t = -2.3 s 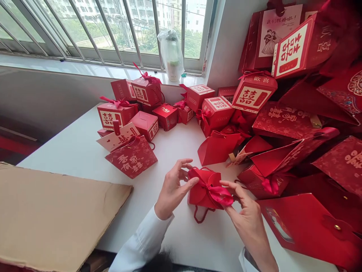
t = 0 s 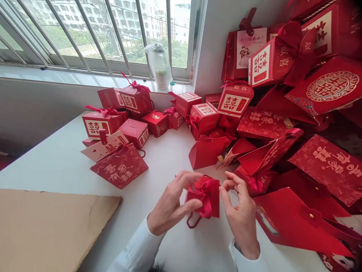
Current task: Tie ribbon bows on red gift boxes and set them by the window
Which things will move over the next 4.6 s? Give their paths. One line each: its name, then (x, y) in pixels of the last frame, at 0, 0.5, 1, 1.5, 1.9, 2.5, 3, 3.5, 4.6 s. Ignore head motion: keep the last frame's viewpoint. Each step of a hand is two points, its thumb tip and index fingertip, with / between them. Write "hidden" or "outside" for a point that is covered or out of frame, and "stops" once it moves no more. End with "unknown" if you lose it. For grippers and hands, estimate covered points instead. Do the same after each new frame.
small red gift box with cord handles: (204, 197) (202, 195) (205, 196) (205, 195) (203, 195) (203, 197) (202, 196) (199, 189) (194, 195)
red satin ribbon: (205, 193) (205, 195) (210, 197) (214, 194) (216, 193) (197, 201) (199, 195) (205, 192) (197, 193)
left hand: (209, 207)/(208, 183) (192, 181)/(198, 179) (211, 199)/(209, 197) (203, 195)/(204, 196) (196, 192)/(199, 192) (185, 176)/(188, 177) (180, 175)/(190, 173) (192, 186)/(195, 183) (190, 191)/(182, 202)
right hand: (224, 188)/(226, 174) (231, 199)/(232, 186) (216, 196)/(215, 191) (242, 194)/(240, 194) (262, 194)/(262, 192) (210, 239)/(208, 229) (213, 207)/(213, 189) (216, 188)/(213, 184) (208, 189)/(207, 176)

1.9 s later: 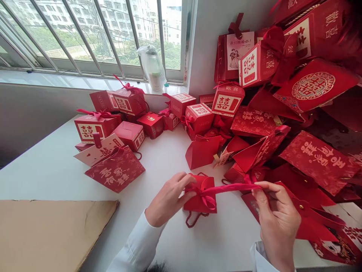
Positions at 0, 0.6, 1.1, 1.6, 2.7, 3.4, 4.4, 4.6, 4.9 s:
small red gift box with cord handles: (201, 194) (200, 196) (199, 195) (197, 189) (191, 195) (189, 209) (194, 206) (197, 204) (193, 196)
red satin ribbon: (213, 191) (194, 200) (196, 194) (202, 191) (195, 192) (195, 197) (198, 201) (199, 196) (194, 186)
left hand: (194, 191)/(196, 191) (181, 176)/(184, 177) (177, 176)/(187, 173) (190, 185)/(193, 183) (188, 191)/(180, 203) (189, 201)/(177, 213) (187, 199)/(177, 209) (187, 198)/(181, 208) (184, 189)/(175, 200)
right hand: (256, 189)/(256, 187) (208, 236)/(206, 227) (211, 205)/(210, 187) (213, 187)/(210, 183) (205, 188)/(204, 175) (209, 190)/(209, 175) (212, 194)/(212, 182) (209, 185)/(209, 175) (207, 175)/(207, 164)

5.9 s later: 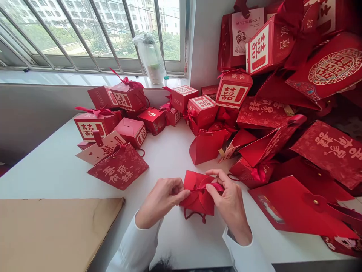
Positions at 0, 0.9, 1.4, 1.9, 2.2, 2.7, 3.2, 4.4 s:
small red gift box with cord handles: (199, 193) (200, 195) (201, 198) (203, 199) (204, 199) (202, 198) (201, 199) (199, 202)
red satin ribbon: (202, 189) (195, 195) (199, 197) (205, 193) (209, 189) (206, 187) (209, 189) (192, 193)
left hand: (188, 191)/(177, 201) (189, 205)/(178, 211) (189, 210)/(179, 215) (203, 215)/(200, 216) (211, 200)/(213, 198) (208, 195)/(214, 189) (205, 196)/(212, 199) (205, 191)/(203, 191)
right hand: (210, 185)/(206, 177) (211, 184)/(207, 178) (215, 187)/(211, 179) (214, 186)/(209, 179) (216, 186)/(209, 180) (213, 186)/(208, 180) (220, 180)/(217, 174) (202, 188)/(185, 183)

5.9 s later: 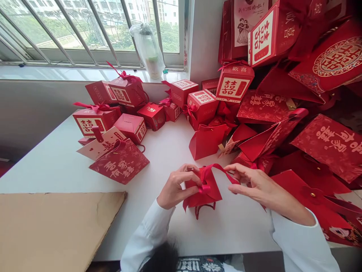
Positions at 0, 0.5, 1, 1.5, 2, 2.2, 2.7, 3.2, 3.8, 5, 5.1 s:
red satin ribbon: (206, 180) (209, 177) (208, 175) (206, 177) (204, 179) (205, 180) (203, 178) (204, 178) (199, 182) stops
left hand: (202, 187)/(202, 189) (202, 187)/(202, 189) (205, 186)/(205, 187) (203, 181)/(203, 179) (199, 180)/(202, 181) (200, 180)/(203, 180) (194, 176)/(201, 172) (200, 179)/(201, 168) (197, 180)/(194, 163) (189, 177)/(179, 157) (185, 177)/(176, 159)
right hand: (228, 181)/(224, 171) (229, 153)/(222, 166) (214, 167)/(215, 170) (209, 169)/(202, 175) (223, 193)/(211, 190) (220, 190)/(207, 187) (212, 194)/(202, 184) (207, 202)/(202, 183) (209, 208)/(204, 186) (212, 180)/(213, 168) (214, 180)/(216, 169)

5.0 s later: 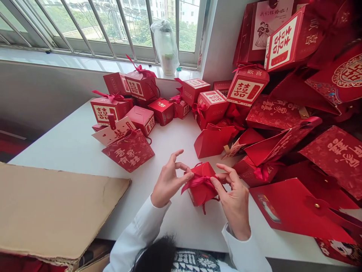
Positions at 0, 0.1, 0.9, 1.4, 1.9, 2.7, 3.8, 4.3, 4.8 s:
left hand: (193, 172)/(185, 152) (189, 171)/(182, 153) (198, 184)/(192, 186) (197, 181)/(195, 182) (187, 185)/(194, 183) (197, 185)/(201, 186) (196, 180)/(201, 183) (194, 181)/(200, 185) (200, 185)/(204, 185)
right hand: (214, 177)/(217, 166) (217, 178)/(220, 167) (218, 178)/(223, 166) (217, 178)/(222, 165) (218, 178)/(224, 165) (214, 178)/(220, 165) (209, 180)/(212, 166) (211, 179)/(209, 174) (210, 181)/(213, 171)

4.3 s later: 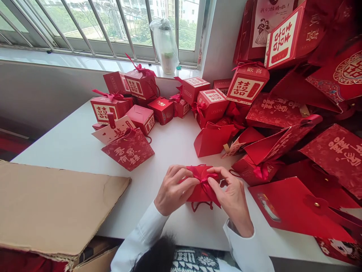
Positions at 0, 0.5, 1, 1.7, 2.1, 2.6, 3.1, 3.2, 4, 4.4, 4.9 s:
left hand: (193, 180)/(199, 183) (199, 183)/(203, 184) (196, 184)/(205, 177) (200, 182)/(202, 177) (201, 180)/(202, 185) (198, 175)/(189, 160) (198, 172)/(199, 167) (203, 177)/(203, 176) (190, 170)/(186, 169) (193, 173)/(191, 179) (191, 170)/(191, 175)
right hand: (210, 178)/(209, 173) (209, 179)/(212, 170) (213, 177)/(209, 172) (211, 174)/(213, 168) (212, 174)/(217, 162) (213, 177)/(215, 164) (218, 175)/(217, 166) (218, 176)/(218, 166) (213, 170)/(214, 166) (210, 169)/(212, 165) (212, 172)/(210, 171)

